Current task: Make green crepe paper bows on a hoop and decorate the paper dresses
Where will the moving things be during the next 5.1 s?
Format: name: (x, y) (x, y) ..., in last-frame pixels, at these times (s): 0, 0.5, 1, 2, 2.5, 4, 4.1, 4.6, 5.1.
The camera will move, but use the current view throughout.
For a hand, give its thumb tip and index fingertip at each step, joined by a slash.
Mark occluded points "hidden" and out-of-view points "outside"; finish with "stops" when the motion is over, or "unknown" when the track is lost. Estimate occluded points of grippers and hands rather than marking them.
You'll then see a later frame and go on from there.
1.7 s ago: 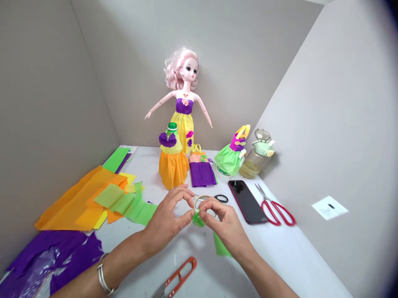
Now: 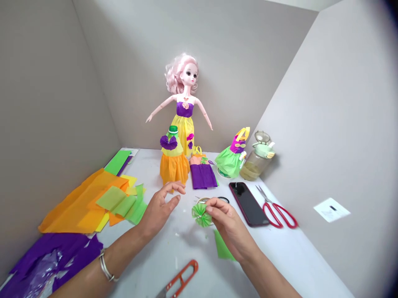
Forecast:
green crepe paper bow: (201, 214) (200, 212) (196, 225) (197, 222) (196, 221) (200, 209) (199, 209) (194, 197) (190, 189)
left hand: (184, 196)/(183, 197) (192, 209)/(190, 210) (189, 224)/(193, 224) (195, 215)/(195, 217) (193, 215)/(193, 217) (195, 214)/(193, 212) (192, 210)/(192, 210) (174, 198)/(186, 203) (171, 190)/(184, 193)
right hand: (207, 207)/(207, 211) (207, 205)/(206, 208) (198, 223)/(196, 223) (201, 217)/(199, 223) (200, 218)/(199, 225) (206, 203)/(202, 206) (207, 203)/(203, 205) (209, 191)/(208, 200) (198, 186)/(198, 188)

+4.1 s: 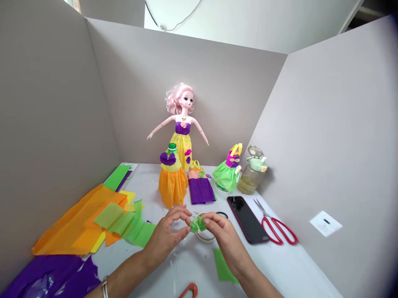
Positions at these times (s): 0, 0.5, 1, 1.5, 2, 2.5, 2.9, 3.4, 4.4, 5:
green crepe paper bow: (197, 224) (192, 213) (188, 204) (183, 178) (179, 176) stops
left hand: (191, 226)/(190, 226) (172, 214)/(184, 218) (170, 206)/(182, 208) (160, 179)/(156, 172) (168, 174)/(160, 165) (179, 176)/(166, 161) stops
right hand: (205, 218)/(200, 220) (206, 206)/(205, 216) (195, 201)/(196, 203) (191, 177)/(191, 178) (185, 174)/(184, 175) (186, 172)/(185, 173) (184, 172)/(184, 173) (184, 172)/(185, 173) (182, 172)/(183, 174) (182, 172)/(184, 168)

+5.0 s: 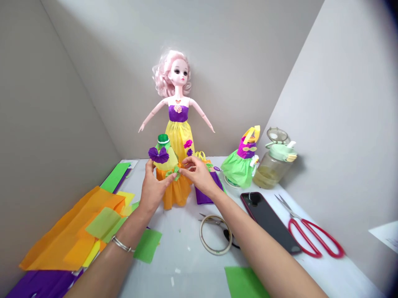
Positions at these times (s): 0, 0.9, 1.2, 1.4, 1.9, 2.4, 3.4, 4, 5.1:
left hand: (174, 173)/(161, 157) (176, 175)/(162, 158) (177, 175)/(165, 159) (175, 175)/(165, 159) (173, 173)/(164, 154) (170, 178)/(164, 158) (172, 178)/(162, 154) (170, 172)/(159, 151) (148, 191)/(150, 168)
right hand: (180, 169)/(183, 164) (178, 169)/(183, 159) (178, 171)/(180, 160) (177, 171)/(179, 160) (178, 171)/(179, 161) (177, 172)/(179, 160) (175, 180)/(179, 155) (175, 171)/(178, 154) (202, 209)/(206, 217)

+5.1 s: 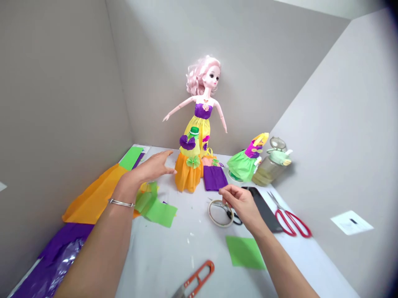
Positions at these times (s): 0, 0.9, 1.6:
right hand: (221, 189)/(222, 197) (215, 189)/(215, 196) (192, 128)/(197, 126)

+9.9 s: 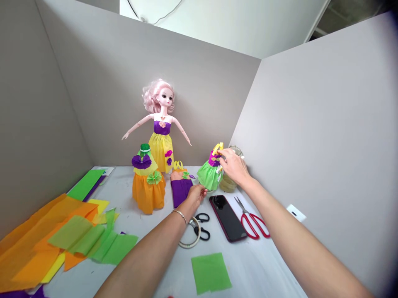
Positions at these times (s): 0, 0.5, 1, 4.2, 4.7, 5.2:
green crepe paper square: (211, 272) (211, 272) (211, 272) (211, 272) (208, 274) (185, 240)

